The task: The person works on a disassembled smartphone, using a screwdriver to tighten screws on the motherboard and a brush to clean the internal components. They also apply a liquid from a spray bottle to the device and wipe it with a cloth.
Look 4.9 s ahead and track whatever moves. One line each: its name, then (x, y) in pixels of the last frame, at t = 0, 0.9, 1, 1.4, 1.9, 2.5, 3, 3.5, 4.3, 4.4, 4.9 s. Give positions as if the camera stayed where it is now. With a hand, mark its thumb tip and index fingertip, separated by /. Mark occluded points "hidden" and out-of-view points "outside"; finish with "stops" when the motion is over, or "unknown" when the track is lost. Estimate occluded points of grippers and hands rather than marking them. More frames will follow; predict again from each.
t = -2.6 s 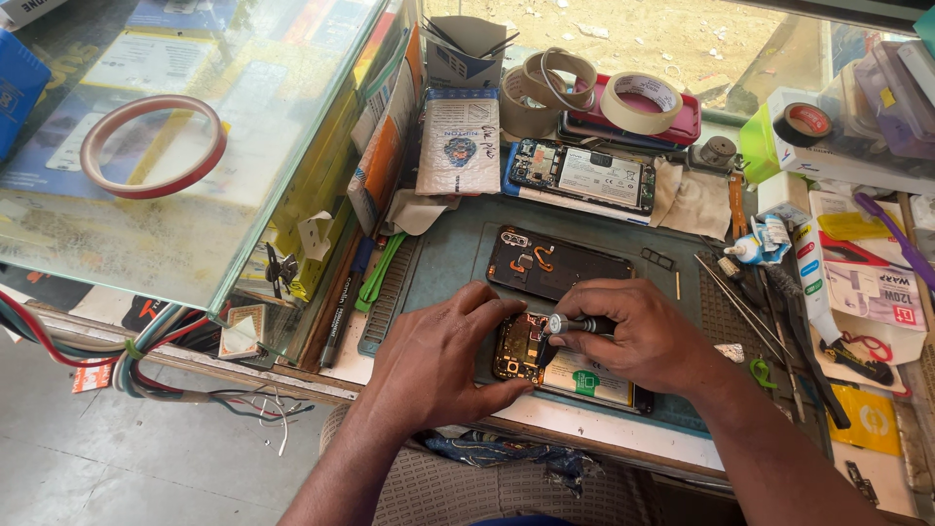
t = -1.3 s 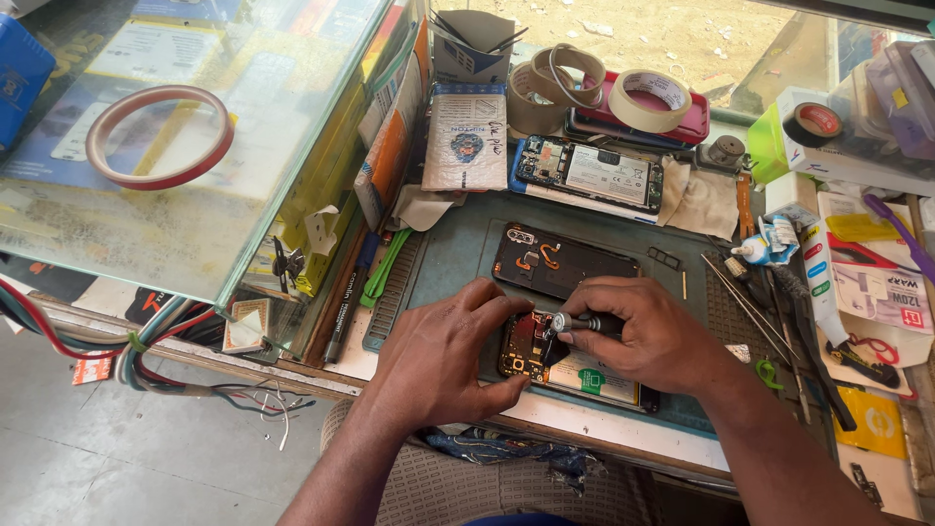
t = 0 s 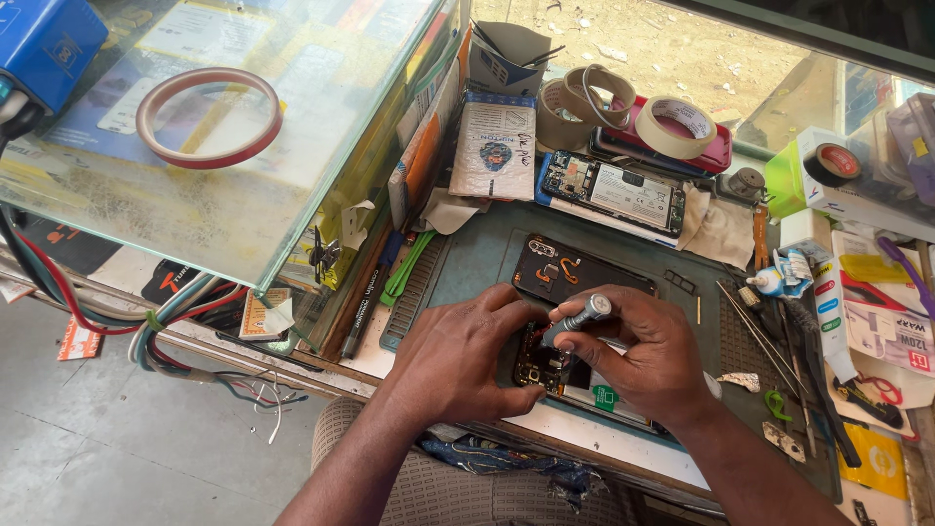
grey precision screwdriver: (576, 320) (563, 327) (563, 326) (566, 324) (561, 332) (566, 324) (568, 322) (576, 317) (619, 309) (615, 318) (597, 329)
right hand: (569, 345)/(567, 312) (564, 348)/(559, 290) (564, 348)/(560, 287) (564, 350)/(563, 279) (550, 357)/(553, 289) (570, 346)/(564, 271) (569, 347)/(574, 257) (574, 344)/(583, 263) (600, 314)/(581, 273) (576, 337)/(579, 305) (571, 338)/(581, 329)

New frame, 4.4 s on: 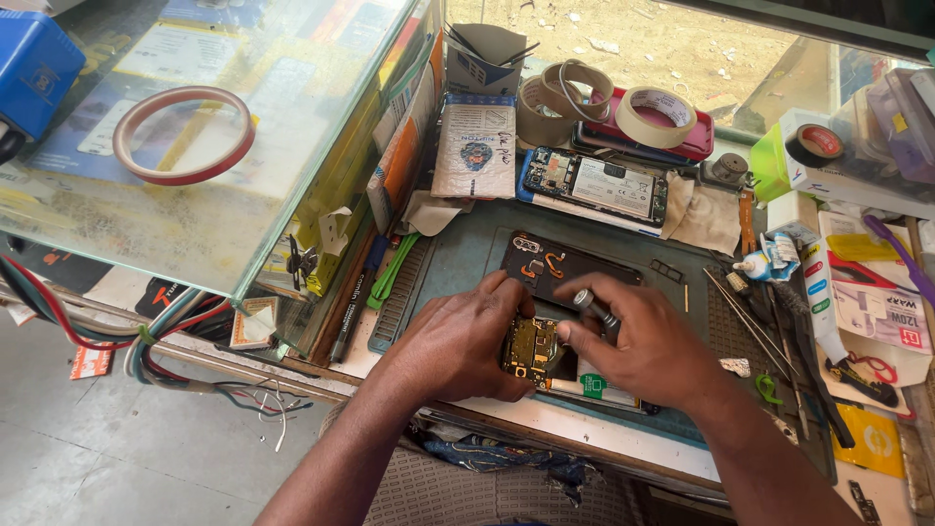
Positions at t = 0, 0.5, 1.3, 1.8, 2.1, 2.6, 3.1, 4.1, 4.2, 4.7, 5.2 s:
grey precision screwdriver: (598, 310) (582, 322) (564, 319) (552, 319) (547, 322) (538, 331) (538, 334) (584, 285) (610, 269) (669, 231) (684, 230)
right hand: (560, 331)/(562, 299) (556, 332)/(566, 322) (542, 349)/(563, 282) (532, 350)/(542, 279) (530, 353)/(537, 278) (532, 362)/(529, 296) (525, 359)/(520, 304) (586, 306)/(613, 229) (622, 280)/(654, 200) (646, 250)/(695, 180) (662, 229)/(679, 217)

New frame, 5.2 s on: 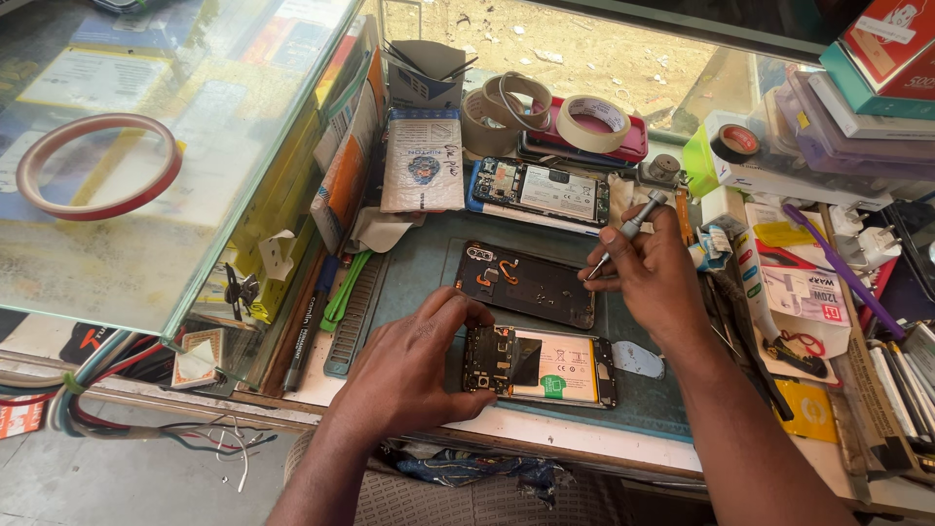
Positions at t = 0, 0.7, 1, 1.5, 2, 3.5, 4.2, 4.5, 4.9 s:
grey precision screwdriver: (627, 231) (640, 222) (562, 312) (597, 285) (691, 275) (578, 274) (648, 271) (654, 276) (663, 284)
black motherboard cover with foil underside: (498, 359) (498, 359) (501, 357) (539, 318) (655, 306) (483, 278) (466, 265) stops
left hand: (483, 406)/(484, 320) (491, 404)/(490, 315) (488, 392)/(486, 323) (443, 337)/(469, 303) (463, 337)/(474, 322) (449, 285)/(443, 291) (432, 257)/(418, 253) (453, 315)/(447, 294) (452, 321)/(447, 299)
right hand: (607, 232)/(622, 219) (616, 237)/(619, 226) (539, 344)/(535, 326) (559, 312)/(560, 309) (658, 291)/(676, 302) (547, 288)/(540, 265) (635, 288)/(651, 266) (586, 327)/(598, 293) (556, 425)/(528, 332)

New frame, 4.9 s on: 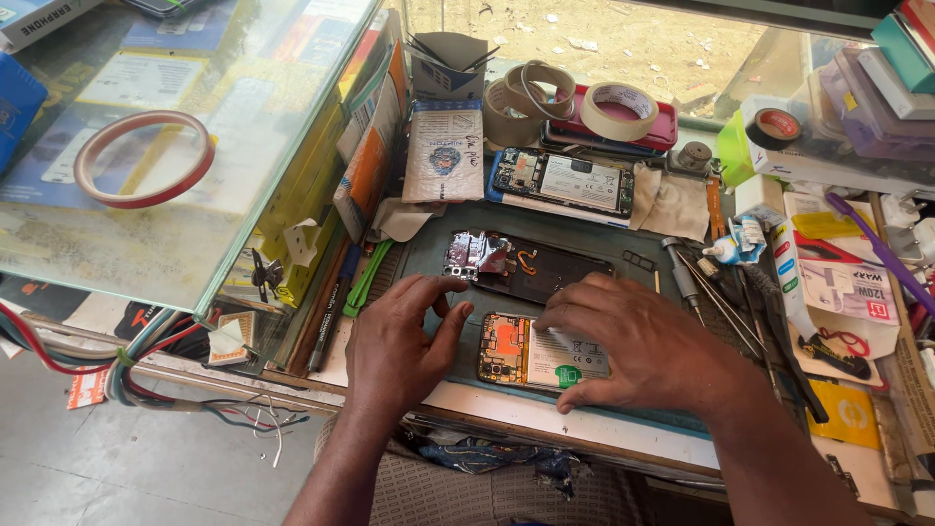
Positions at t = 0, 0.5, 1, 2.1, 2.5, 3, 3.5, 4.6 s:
opened smartphone with green battery sticker: (552, 355) (554, 356) (558, 316) (539, 316) stops
left hand: (465, 309)/(461, 287) (463, 309)/(462, 292) (483, 313)/(465, 280) (580, 345)/(530, 268) (582, 342)/(516, 255) (583, 342)/(509, 254) (584, 346)/(549, 293) (584, 344)/(532, 278)
right hand: (567, 414)/(542, 321) (574, 403)/(550, 324) (580, 362)/(578, 288) (582, 324)/(567, 310) (581, 325)/(573, 315) (580, 321)/(577, 321) (580, 326)/(576, 328) (589, 320)/(582, 317)

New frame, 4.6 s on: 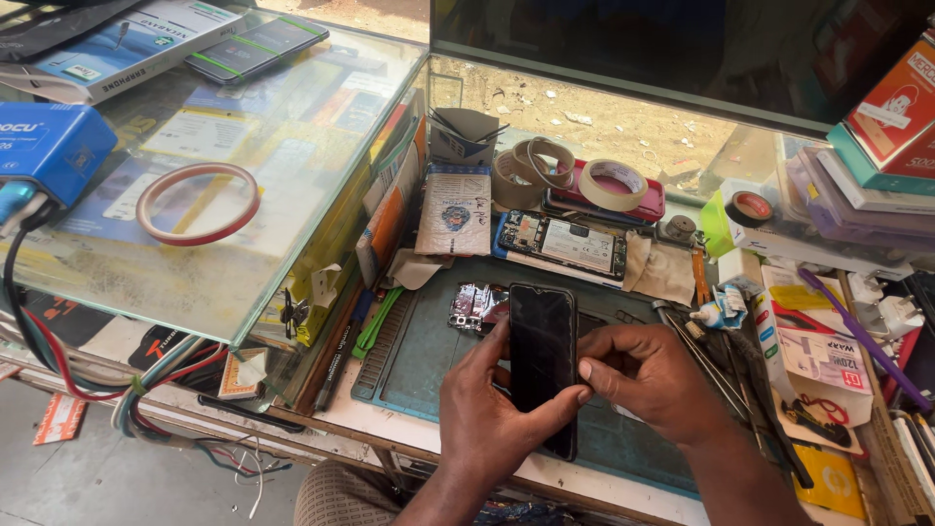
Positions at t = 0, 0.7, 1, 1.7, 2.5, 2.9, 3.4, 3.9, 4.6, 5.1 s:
opened smartphone with green battery sticker: (544, 365) (542, 363) (539, 363) (539, 364) (523, 393) (530, 399) (532, 402) (524, 397) stops
left hand: (583, 391)/(535, 328) (578, 388)/(532, 324) (579, 388)/(531, 321) (572, 392)/(535, 325) (500, 387)/(554, 377) (515, 393)/(560, 385) (526, 398)/(564, 397) (499, 386)/(554, 374) (496, 383)/(545, 385) (494, 385)/(547, 379)
right hand: (587, 370)/(580, 367) (584, 367)/(579, 365) (584, 366)/(577, 362) (582, 369)/(573, 361) (559, 370)/(565, 362) (561, 374)/(566, 364) (563, 374)/(569, 360) (567, 367)/(575, 353) (559, 380)/(559, 366) (561, 384)/(559, 368)

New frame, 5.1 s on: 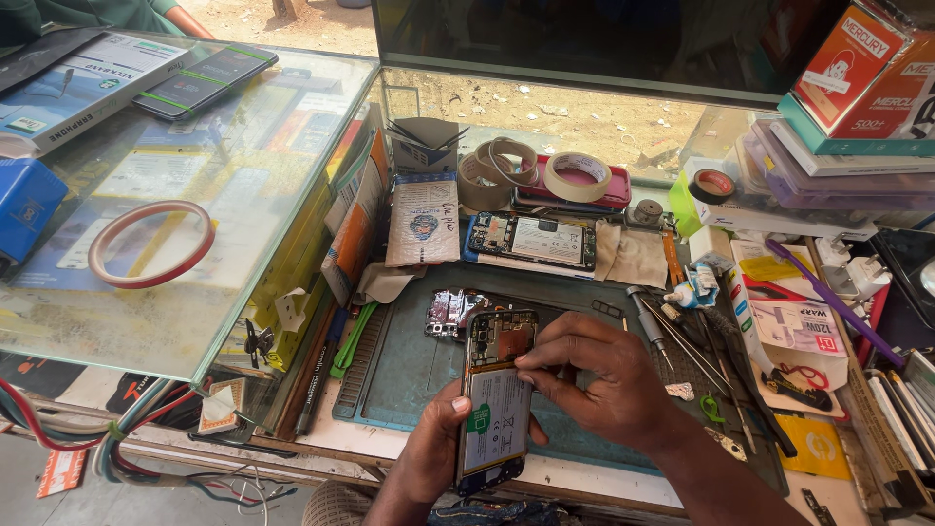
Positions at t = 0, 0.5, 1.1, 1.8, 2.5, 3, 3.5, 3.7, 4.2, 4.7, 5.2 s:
opened smartphone with green battery sticker: (497, 397) (493, 398) (494, 393) (491, 395) (478, 393) (484, 392) (485, 393) (490, 400) (515, 422) (531, 430) (526, 437)
clear spray bottle: hidden hidden hidden hidden outside outside (789, 452) (724, 499) outside outside outside
left hand: (464, 389)/(522, 377) (460, 388)/(518, 372) (501, 377)/(528, 364) (490, 366)/(512, 357) (485, 370)/(503, 341) (486, 371)/(512, 338) (484, 372)/(511, 336) (493, 377)/(516, 337) (528, 414)/(545, 375) (549, 433)/(563, 408) (543, 434)/(558, 394)
right hand: (529, 381)/(525, 365) (528, 380)/(534, 358) (528, 380)/(522, 360) (532, 391)/(518, 373) (737, 261)/(754, 250) unknown

